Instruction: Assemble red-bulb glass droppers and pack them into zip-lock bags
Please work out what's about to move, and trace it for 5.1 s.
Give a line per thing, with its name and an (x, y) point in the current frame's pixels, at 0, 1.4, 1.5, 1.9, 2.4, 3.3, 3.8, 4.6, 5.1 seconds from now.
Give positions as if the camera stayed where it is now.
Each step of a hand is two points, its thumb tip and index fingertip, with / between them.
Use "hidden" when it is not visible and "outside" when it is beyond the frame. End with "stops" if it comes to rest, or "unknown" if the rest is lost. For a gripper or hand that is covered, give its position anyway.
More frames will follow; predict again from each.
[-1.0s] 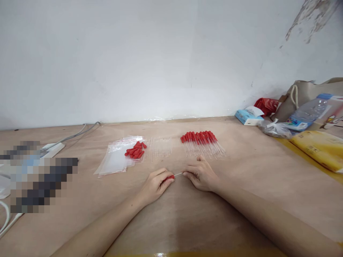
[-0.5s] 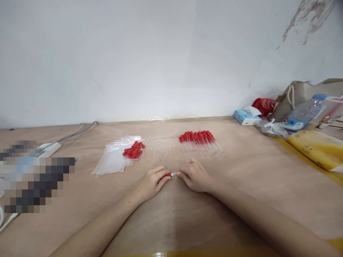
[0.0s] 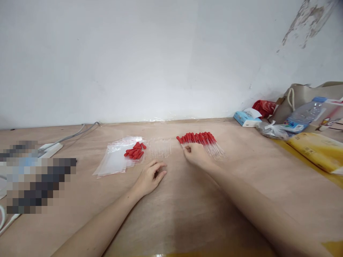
red rubber bulb: hidden hidden hidden hidden (151, 145) (165, 171) (167, 174) (166, 175) (166, 177)
clear glass dropper tube: hidden (182, 149) (186, 152) (188, 154) (189, 157) (177, 169) (179, 172) (179, 173) (178, 175)
left hand: (165, 171)/(168, 166) (142, 147)/(140, 146) (142, 144)/(139, 141) (146, 145)/(143, 144) (154, 148)/(154, 143) (170, 172)/(172, 170) (170, 175)/(172, 175) (171, 177)/(172, 178) (171, 178)/(172, 179)
right hand: (186, 150)/(184, 154) (183, 152)/(182, 151) (189, 158)/(186, 154) (192, 161)/(187, 154) (191, 161)/(188, 161) (184, 172)/(181, 173) (185, 172)/(183, 174) (186, 172)/(185, 176) (182, 175)/(183, 182)

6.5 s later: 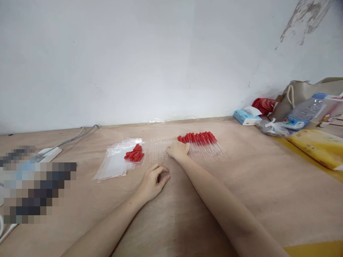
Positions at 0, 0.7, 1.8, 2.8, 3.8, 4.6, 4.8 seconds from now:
red rubber bulb: hidden hidden (167, 168) (169, 180) (182, 138) hidden hidden
clear glass dropper tube: hidden (186, 154) (179, 169) (180, 176) (185, 146) hidden hidden
clear glass dropper tube: hidden hidden hidden hidden hidden (176, 147) (183, 157)
left hand: (168, 174)/(169, 173) (138, 154)/(134, 156) (170, 171)/(171, 168) (173, 181)/(176, 183) (167, 174)/(169, 170) (140, 150)/(138, 151) (139, 145)/(135, 144)
right hand: (170, 148)/(172, 149) (188, 156)/(190, 158) (185, 174)/(179, 171) (185, 176)/(180, 179) (186, 144)/(187, 148) (180, 150)/(183, 151) (187, 158)/(190, 161)

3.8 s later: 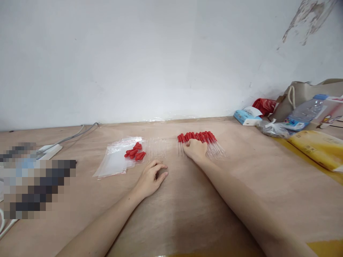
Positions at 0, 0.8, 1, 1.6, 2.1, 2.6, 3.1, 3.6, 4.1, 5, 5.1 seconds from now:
red rubber bulb: hidden hidden hidden hidden (133, 141) (165, 159) (167, 164) (168, 172) (169, 174) (178, 139) (177, 139)
clear glass dropper tube: hidden (176, 146) (183, 156) (183, 157) (183, 157) (183, 157) (179, 166) (180, 169) (180, 172) (180, 146) (180, 146)
left hand: (167, 172)/(169, 169) (140, 148)/(138, 150) (139, 143)/(135, 143) (138, 143)/(136, 142) (137, 142)/(136, 141) (166, 161)/(162, 160) (169, 167)/(171, 163) (173, 173)/(174, 174) (173, 175)/(176, 175) (171, 173)/(173, 171) (171, 173)/(173, 171)
right hand: (186, 143)/(187, 148) (180, 149)/(183, 150) (186, 157)/(189, 160) (188, 160)/(190, 162) (188, 160)/(190, 162) (188, 161)/(183, 158) (185, 168)/(178, 165) (187, 168)/(180, 169) (182, 171)/(181, 176) (179, 145)/(181, 148) (177, 144)/(180, 148)

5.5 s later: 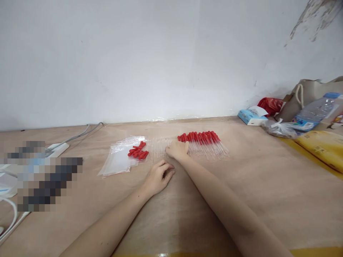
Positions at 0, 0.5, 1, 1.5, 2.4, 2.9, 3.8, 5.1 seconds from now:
red rubber bulb: hidden hidden hidden (168, 169) (168, 166) (170, 174) (176, 142) hidden
clear glass dropper tube: hidden (178, 145) (190, 158) (192, 158) (181, 167) (182, 173) (181, 150) hidden
left hand: (174, 171)/(176, 170) (139, 145)/(135, 145) (136, 142)/(133, 145) (169, 171)/(172, 168) (171, 168)/(173, 166) (174, 176)/(176, 176) (166, 167)/(163, 159) (143, 144)/(142, 142)
right hand: (169, 148)/(172, 150) (179, 148)/(180, 148) (193, 161)/(195, 163) (194, 160)/(194, 160) (186, 171)/(182, 169) (188, 172)/(182, 172) (182, 151)/(184, 157) (165, 145)/(168, 147)

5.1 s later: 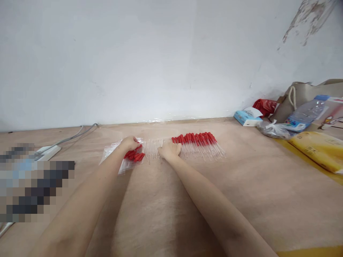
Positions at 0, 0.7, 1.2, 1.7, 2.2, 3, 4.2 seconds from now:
red rubber bulb: hidden (134, 141) (162, 169) (164, 168) (167, 175) (165, 168) hidden
clear glass dropper tube: (162, 147) (186, 154) (179, 166) (176, 169) (179, 173) (177, 171) hidden
left hand: (139, 146)/(138, 144) (138, 143)/(136, 141) (168, 170)/(164, 168) (167, 170)/(169, 167) (171, 177)/(173, 177) (166, 171)/(168, 165) (143, 145)/(141, 145)
right hand: (162, 147)/(165, 149) (188, 161)/(184, 155) (184, 169)/(181, 169) (183, 172)/(180, 172) (184, 173)/(180, 174) (181, 171)/(181, 175) (161, 147)/(167, 149)

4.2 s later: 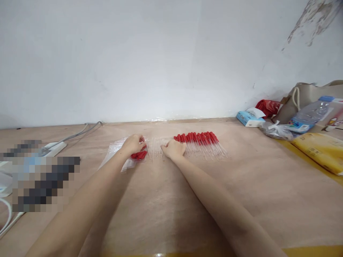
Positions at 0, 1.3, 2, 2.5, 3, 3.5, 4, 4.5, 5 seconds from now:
red rubber bulb: (142, 142) (167, 169) (170, 175) (170, 177) (181, 146) (178, 138) hidden hidden hidden
clear glass dropper tube: (163, 147) (180, 168) (182, 174) (181, 175) (185, 156) (178, 148) hidden hidden hidden
clear glass dropper tube: hidden hidden hidden hidden hidden hidden (169, 148) (181, 151) (188, 157)
left hand: (145, 143)/(143, 143) (171, 172)/(166, 169) (173, 177)/(177, 177) (174, 178)/(176, 179) (165, 169)/(165, 161) (168, 174)/(169, 170) (168, 174)/(170, 171) (146, 158)/(147, 155) unknown
right hand: (163, 145)/(168, 147) (185, 171)/(182, 168) (185, 173)/(181, 174) (181, 175)/(180, 179) (186, 158)/(185, 163) (178, 143)/(180, 146) (171, 147)/(174, 147) (181, 154)/(183, 155) (192, 160)/(193, 162)

